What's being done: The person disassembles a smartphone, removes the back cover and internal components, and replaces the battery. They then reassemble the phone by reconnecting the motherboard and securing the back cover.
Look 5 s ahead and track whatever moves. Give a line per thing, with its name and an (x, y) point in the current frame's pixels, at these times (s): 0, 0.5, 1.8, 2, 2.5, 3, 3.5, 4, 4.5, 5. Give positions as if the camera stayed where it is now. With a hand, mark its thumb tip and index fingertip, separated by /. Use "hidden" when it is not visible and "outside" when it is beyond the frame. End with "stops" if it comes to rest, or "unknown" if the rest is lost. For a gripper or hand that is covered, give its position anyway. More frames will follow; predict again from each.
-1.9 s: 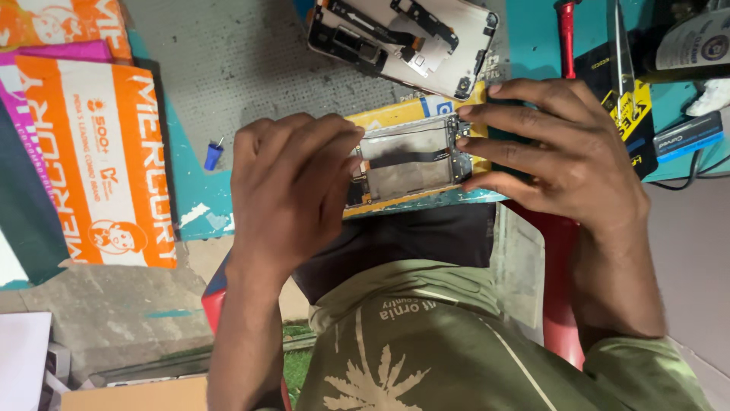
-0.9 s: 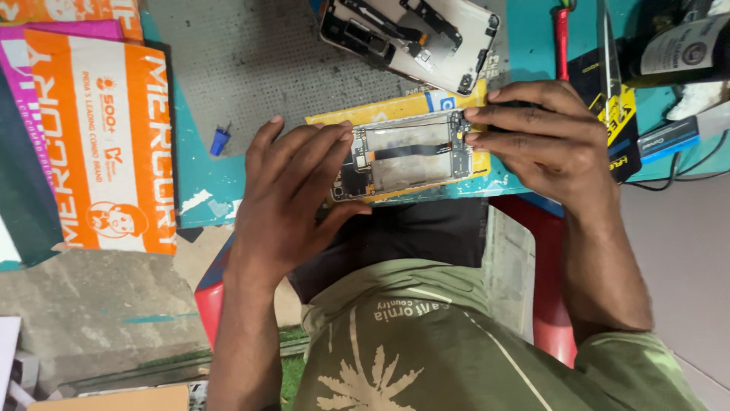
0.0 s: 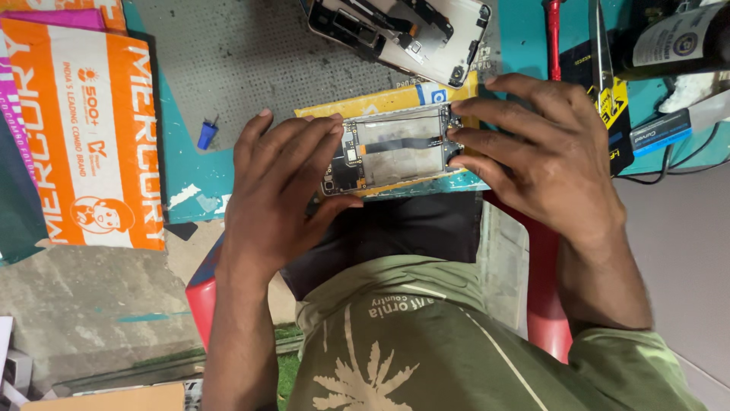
opened smartphone chassis: (390, 150) (391, 149) (393, 150) (393, 148) (395, 147) (393, 151) (389, 157) (368, 151) (370, 158) (378, 159)
small black circuit board: (452, 138) (456, 138) (456, 139) (473, 132) (498, 114) (509, 113) (490, 109) (464, 105) stops
left hand: (360, 205)/(338, 134) (359, 204)/(337, 131) (359, 204)/(340, 131) (359, 206)/(340, 131) (360, 204)/(341, 131) (360, 205)/(338, 132) (355, 203)/(332, 134) (355, 202)/(338, 150) stops
right hand: (455, 160)/(461, 135) (456, 171)/(460, 133) (459, 123)/(471, 109) (486, 114)/(496, 98) (513, 95)/(523, 79) (518, 96)/(528, 76) (416, 158)/(410, 129) (362, 160)/(353, 141) (363, 152)/(356, 140) (376, 144)/(362, 136)

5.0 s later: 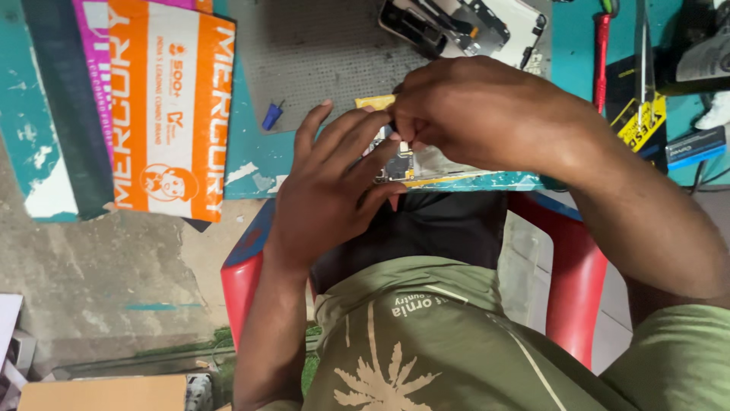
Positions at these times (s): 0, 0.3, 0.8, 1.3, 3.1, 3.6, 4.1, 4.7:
opened smartphone chassis: (431, 154) (434, 155) (433, 155) (443, 148) (448, 149) (451, 143) (451, 147) (452, 140)
black phone battery with red label: hidden hidden hidden hidden hidden outside (368, 47) (434, 203)
left hand: (405, 192)/(395, 142) (406, 191)/(397, 141) (404, 192)/(396, 140) (402, 196)/(397, 141) (408, 195)/(399, 143) (405, 190)/(396, 142) (403, 189)/(398, 141) (391, 187)/(400, 141)
right hand: (430, 140)/(419, 132) (428, 138)/(417, 132) (432, 139)/(418, 133) (523, 148)/(508, 136) unknown

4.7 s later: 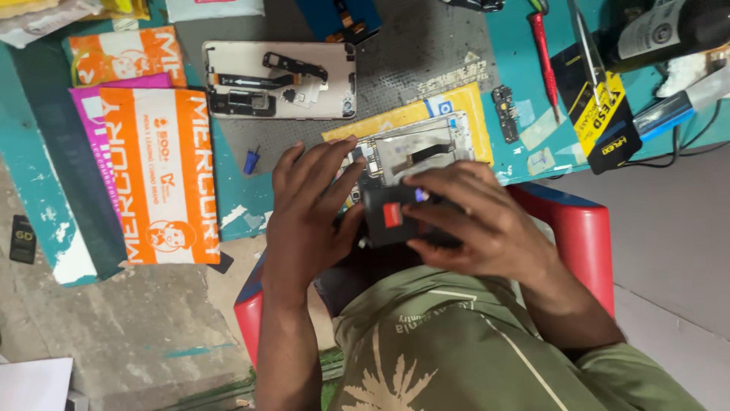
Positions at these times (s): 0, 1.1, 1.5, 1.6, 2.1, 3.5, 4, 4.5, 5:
opened smartphone chassis: (411, 154) (407, 158) (410, 158) (409, 157) (409, 156) (402, 160) (394, 159) stops
black phone battery with red label: (408, 215) (415, 158) (415, 157) (413, 157) (414, 155) (412, 157) (399, 156) stops
left hand: (364, 207)/(361, 164) (370, 207)/(362, 166) (373, 207)/(364, 166) (373, 207)/(364, 166) (372, 205)/(361, 166) (383, 196)/(382, 165) (385, 190)/(390, 179) (384, 193)/(384, 183) (385, 194)/(385, 185)
right hand: (419, 242)/(417, 208) (433, 189)/(417, 167) (451, 192)/(419, 169) (448, 189)/(421, 172) (438, 188)/(421, 176) (447, 162)/(452, 148) (415, 158)/(404, 154) (403, 169)/(384, 161) (402, 173)/(381, 164)

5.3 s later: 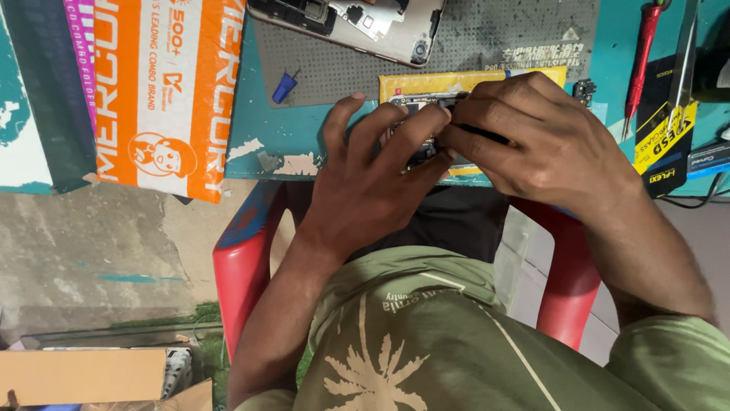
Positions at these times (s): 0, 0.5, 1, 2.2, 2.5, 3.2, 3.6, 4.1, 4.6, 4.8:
opened smartphone chassis: (454, 129) (451, 133) (448, 134) (443, 135) (443, 136) (433, 134) (440, 135) (445, 131) stops
black phone battery with red label: (462, 128) (463, 138) (458, 140) (455, 138) (457, 137) (438, 143) (445, 149) (445, 144) (468, 117) (469, 117)
left hand: (436, 168)/(437, 157) (426, 180)/(416, 142) (418, 177)/(393, 115) (412, 180)/(386, 109) stops
right hand: (463, 147)/(447, 131) (478, 142)/(438, 125) (466, 145)/(435, 131) (460, 140)/(430, 134) (457, 143)/(425, 134) (460, 161)/(425, 133) (468, 148)/(432, 132) (474, 150)/(430, 131) (463, 158)/(429, 146) (463, 157)/(430, 146)

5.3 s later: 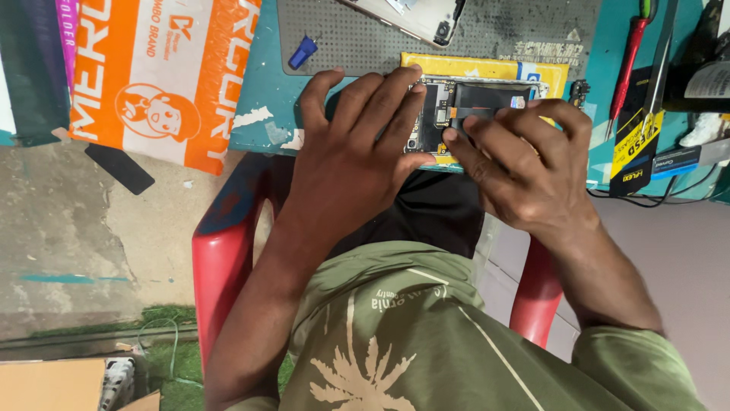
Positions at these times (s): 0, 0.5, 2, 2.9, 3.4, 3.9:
right hand: (470, 145)/(448, 136) (462, 144)/(453, 145) (480, 119)/(452, 140) (487, 116)/(455, 140) (497, 116)/(462, 132) (459, 144)/(453, 140)

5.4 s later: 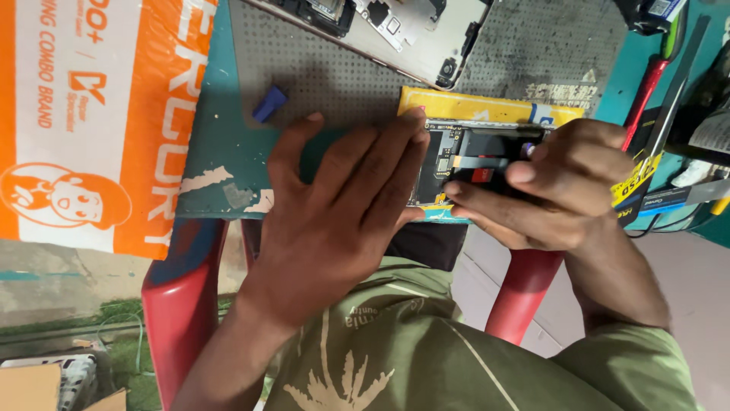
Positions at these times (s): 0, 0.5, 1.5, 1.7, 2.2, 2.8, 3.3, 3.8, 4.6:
opened smartphone chassis: (479, 163) (485, 171) (487, 167) (499, 164) (494, 161) stops
black phone battery with red label: (494, 161) (499, 167) (530, 178) (529, 167) (520, 164) (517, 167) stops
left hand: (416, 213)/(411, 139) (415, 214)/(415, 139) (470, 243)/(516, 199) (500, 234)/(542, 199) (501, 210)/(529, 188) (494, 206)/(524, 196) (488, 211)/(521, 193) (493, 215)/(513, 197) (486, 216)/(492, 198)
right hand: (455, 202)/(456, 197) (449, 213)/(451, 196) (529, 218)/(566, 182) (531, 219)/(554, 194) (522, 205)/(544, 187) (527, 203)/(538, 188) (512, 210)/(525, 190) (490, 245)/(517, 196) (482, 266)/(507, 194)

